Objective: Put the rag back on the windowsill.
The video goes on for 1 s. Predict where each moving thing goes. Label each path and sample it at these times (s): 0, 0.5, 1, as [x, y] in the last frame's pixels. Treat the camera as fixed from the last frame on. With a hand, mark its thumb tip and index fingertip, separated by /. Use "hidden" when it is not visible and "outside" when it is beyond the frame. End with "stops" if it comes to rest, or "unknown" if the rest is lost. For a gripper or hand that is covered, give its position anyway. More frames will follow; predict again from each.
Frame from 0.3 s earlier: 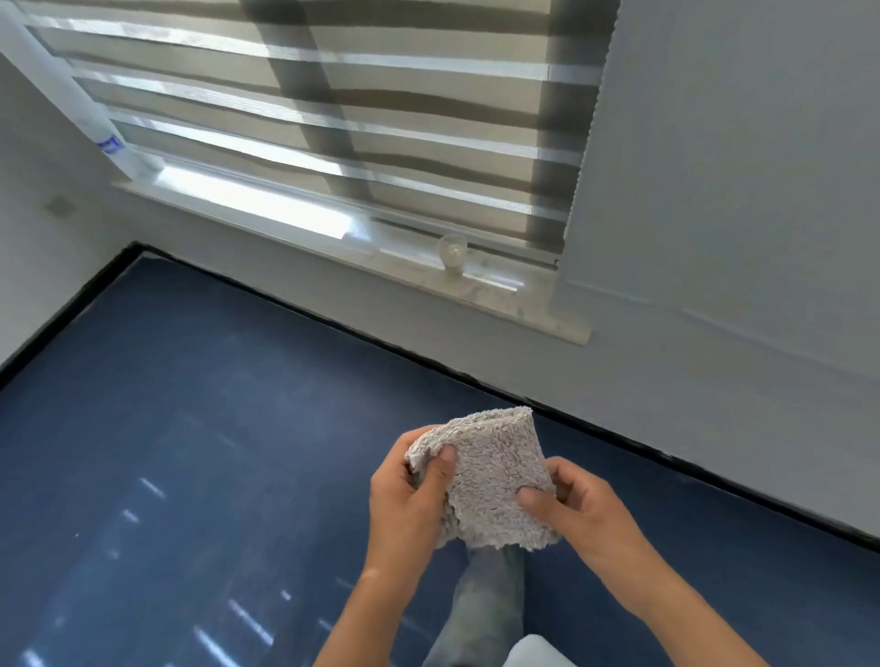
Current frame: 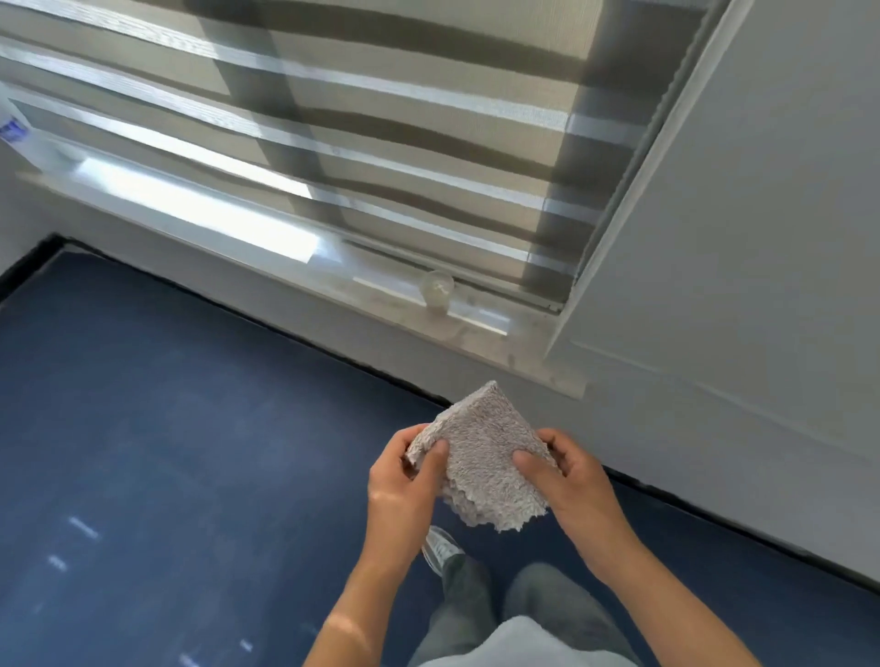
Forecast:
gray folded rag: [484, 458] [479, 315] [497, 326]
left hand: [443, 441]/[442, 432] [426, 339]/[424, 326] [389, 350]/[394, 341]
right hand: [510, 450]/[511, 441] [496, 305]/[494, 304] [513, 317]/[533, 324]

